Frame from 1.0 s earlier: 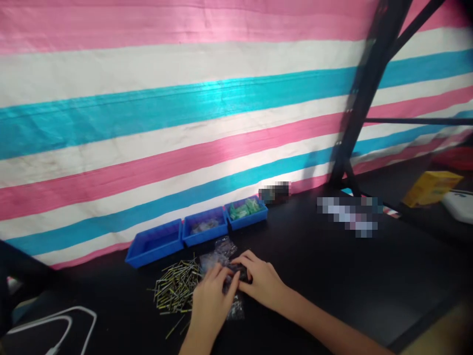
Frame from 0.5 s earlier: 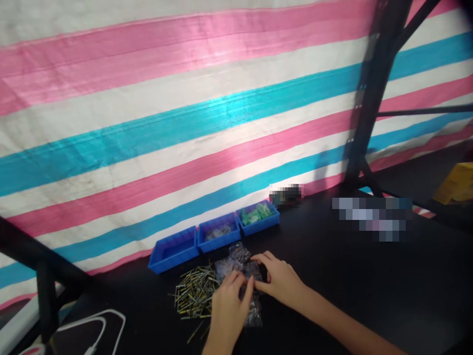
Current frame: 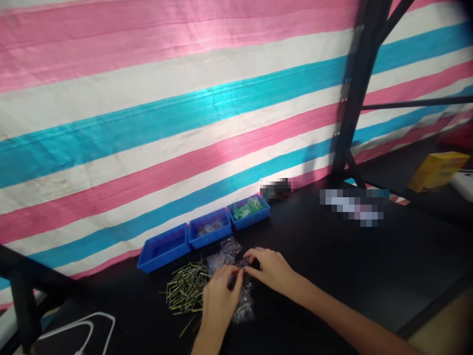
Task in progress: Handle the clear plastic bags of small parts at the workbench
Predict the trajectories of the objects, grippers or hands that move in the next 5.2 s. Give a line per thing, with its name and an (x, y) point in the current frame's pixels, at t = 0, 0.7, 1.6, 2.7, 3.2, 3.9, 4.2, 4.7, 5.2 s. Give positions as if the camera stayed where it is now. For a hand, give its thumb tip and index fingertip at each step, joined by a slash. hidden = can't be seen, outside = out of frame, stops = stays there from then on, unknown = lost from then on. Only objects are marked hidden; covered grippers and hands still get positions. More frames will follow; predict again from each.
small clear bag of parts: (242, 266) (245, 271) (233, 269) (237, 265) (235, 270) (230, 257) (208, 248) (216, 228) hidden
left hand: (240, 273)/(241, 274) (238, 272)/(241, 269) (236, 268)/(235, 266) (237, 271)/(236, 269) (233, 267)/(233, 270) (227, 264)/(225, 259) (207, 249)/(199, 240) (214, 233)/(211, 225) (231, 263)/(235, 260)
right hand: (247, 270)/(245, 261) (251, 280)/(240, 266) (240, 269)/(237, 264) (242, 260)/(239, 258) (237, 273)/(236, 270) (243, 261)/(238, 253) (248, 268)/(241, 270) (244, 281)/(242, 263) (250, 291)/(245, 259)

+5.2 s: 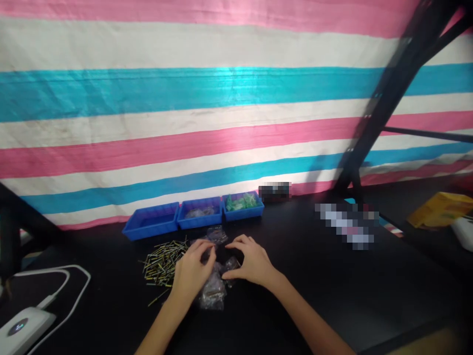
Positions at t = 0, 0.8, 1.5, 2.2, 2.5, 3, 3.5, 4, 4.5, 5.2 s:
small clear bag of parts: (231, 264) (234, 246) (228, 260) (228, 252) (218, 242) (217, 236) stops
left hand: (213, 249)/(217, 247) (221, 252)/(224, 255) (218, 252)/(220, 254) (218, 251)/(220, 254) (210, 236)/(213, 243) (207, 235)/(206, 235) (212, 259)/(216, 248) (212, 261)/(217, 245) (216, 266)/(220, 243) (215, 255)/(217, 258)
right hand: (224, 279)/(227, 249) (234, 238)/(233, 230) (227, 251)/(230, 253) (225, 250)/(224, 251) (224, 250)/(223, 253) (224, 242)/(223, 244) (223, 244)/(222, 243) (219, 259)/(217, 246) (219, 258)/(217, 249) (219, 258)/(221, 261)

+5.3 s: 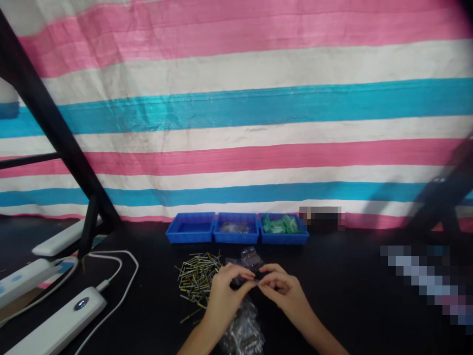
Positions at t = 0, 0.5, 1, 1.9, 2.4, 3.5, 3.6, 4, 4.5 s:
small clear bag of parts: (254, 282) (240, 226) (237, 227) hidden hidden hidden hidden hidden hidden
small clear bag of parts: hidden hidden (240, 273) (257, 279) (260, 284) (245, 251) (239, 240) (238, 228) (238, 228)
left hand: (254, 282)/(256, 280) (236, 226)/(225, 212) (242, 276)/(242, 263) (256, 274)/(257, 273) (261, 283)/(262, 282) (245, 256)/(239, 249) (240, 243)/(234, 237) (235, 236)/(228, 222) (249, 290)/(253, 288)
right hand: (260, 286)/(259, 287) (260, 280)/(256, 279) (260, 283)/(256, 282) (262, 277)/(260, 269) (265, 285)/(268, 284) (267, 271)/(262, 267) (266, 273)/(262, 270) (266, 279)/(262, 275) (276, 282)/(268, 285)

